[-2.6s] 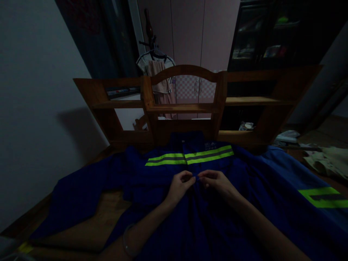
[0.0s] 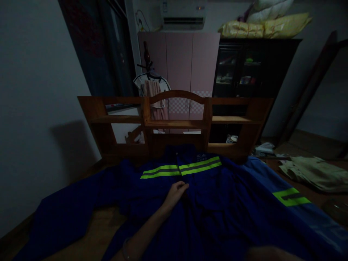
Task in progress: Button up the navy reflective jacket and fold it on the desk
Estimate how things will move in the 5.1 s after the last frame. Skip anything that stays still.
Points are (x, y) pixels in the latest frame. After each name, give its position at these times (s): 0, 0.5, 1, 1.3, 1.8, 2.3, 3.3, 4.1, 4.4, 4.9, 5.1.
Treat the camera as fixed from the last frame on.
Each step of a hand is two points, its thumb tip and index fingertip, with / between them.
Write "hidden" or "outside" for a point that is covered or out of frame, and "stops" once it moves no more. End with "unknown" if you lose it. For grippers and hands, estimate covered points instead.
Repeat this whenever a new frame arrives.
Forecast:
navy reflective jacket: (186, 199) (185, 202) (189, 204) (189, 208) (188, 208) (187, 210) (187, 213) stops
left hand: (189, 183)/(188, 188) (187, 184)/(185, 184) (186, 192)/(183, 191) (195, 236)/(197, 232) (194, 246)/(197, 238) (189, 240)/(193, 239) (188, 238)/(191, 218) (191, 237)/(193, 219) (191, 232)/(193, 225) (193, 221)/(193, 218) (191, 225)/(192, 221)

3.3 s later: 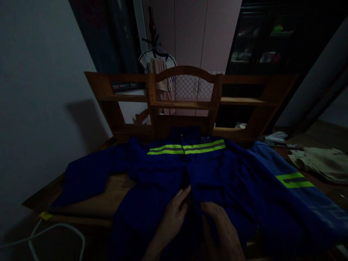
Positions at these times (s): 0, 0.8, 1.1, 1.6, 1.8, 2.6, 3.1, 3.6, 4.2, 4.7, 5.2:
left hand: (187, 202)/(191, 188) (190, 201)/(193, 188) (191, 197)/(192, 193) (192, 189)/(193, 188) (191, 192)/(192, 190) (193, 195)/(190, 194) (191, 194)/(188, 196) (193, 199)/(188, 196) (195, 196)/(194, 195) (197, 197)/(194, 195) (199, 202)/(197, 199)
right hand: (209, 226)/(202, 210) (201, 206)/(193, 194) (204, 197)/(200, 188) (203, 195)/(197, 192) (200, 195)/(196, 193) (199, 196)/(197, 198) (198, 198)/(197, 199) (201, 198)/(199, 200) (203, 198)/(200, 199) (202, 194)/(202, 197) (201, 194)/(200, 199)

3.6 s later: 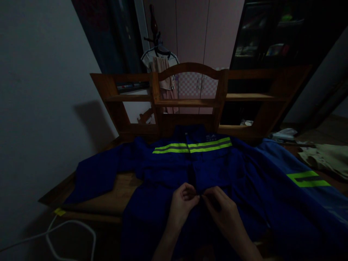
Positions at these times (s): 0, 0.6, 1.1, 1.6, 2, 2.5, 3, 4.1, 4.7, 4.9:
left hand: (200, 197)/(195, 194) (202, 195)/(201, 194) (204, 196)/(201, 194) (207, 200)/(204, 198) (193, 169)/(191, 167) (192, 163)/(192, 156) (160, 170)/(159, 173) (200, 166)/(200, 162) (197, 187)/(198, 178) (194, 201)/(197, 197)
right hand: (208, 197)/(206, 199) (211, 196)/(207, 197) (209, 192)/(209, 196) (209, 193)/(207, 197) (211, 192)/(210, 180) (208, 195)/(210, 174) (225, 197)/(221, 166) (223, 244)/(217, 241) (230, 202)/(221, 193) (212, 205)/(205, 205)

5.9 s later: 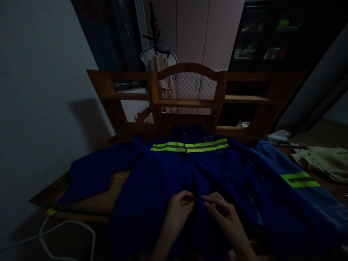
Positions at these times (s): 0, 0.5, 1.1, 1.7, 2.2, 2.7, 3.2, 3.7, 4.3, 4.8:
left hand: (196, 201)/(197, 201) (198, 198)/(198, 199) (200, 201)/(201, 198) (203, 202)/(204, 196) (203, 202)/(202, 204) (202, 205)/(203, 207) (201, 204)/(202, 206) (202, 203)/(200, 201) (201, 205)/(203, 202) (202, 200)/(201, 204)
right hand: (208, 202)/(202, 197) (204, 198)/(203, 198) (210, 195)/(208, 200) (208, 201)/(210, 202) (207, 202)/(208, 203) (208, 203)/(208, 203) (207, 204)/(207, 205) (207, 204)/(208, 206) (207, 201)/(208, 202) (208, 206)/(206, 206)

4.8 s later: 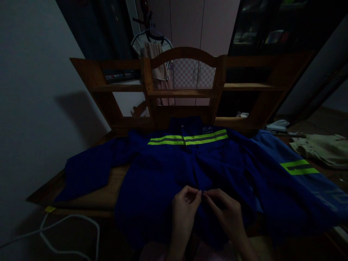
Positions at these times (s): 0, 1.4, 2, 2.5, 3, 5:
navy reflective jacket: (190, 175) (189, 177) (190, 177) (189, 176) (189, 180) (190, 162)
left hand: (201, 191)/(200, 195) (198, 195)/(193, 197) (197, 196)/(197, 198) (190, 194)/(186, 188) (125, 238)/(123, 228) (107, 150)/(108, 147)
right hand: (208, 197)/(206, 197) (203, 189)/(204, 193) (206, 191)/(204, 191) (260, 229)/(256, 217) (244, 236)/(243, 232) (269, 142)/(262, 136)

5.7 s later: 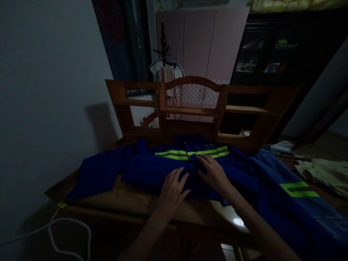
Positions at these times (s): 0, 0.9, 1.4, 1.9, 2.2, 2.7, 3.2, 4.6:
left hand: (186, 187)/(189, 173) (187, 194)/(182, 189) (190, 189)/(190, 188) (190, 190)/(188, 185) (189, 189)/(187, 185) (189, 189)/(187, 186) (188, 190)/(187, 188) (193, 192)/(189, 187)
right hand: (202, 168)/(197, 156) (200, 187)/(198, 185) (200, 192)/(198, 189) (199, 189)/(195, 180) (196, 188)/(199, 174) (198, 181)/(200, 176) (198, 181)/(204, 182) (201, 189)/(199, 190)

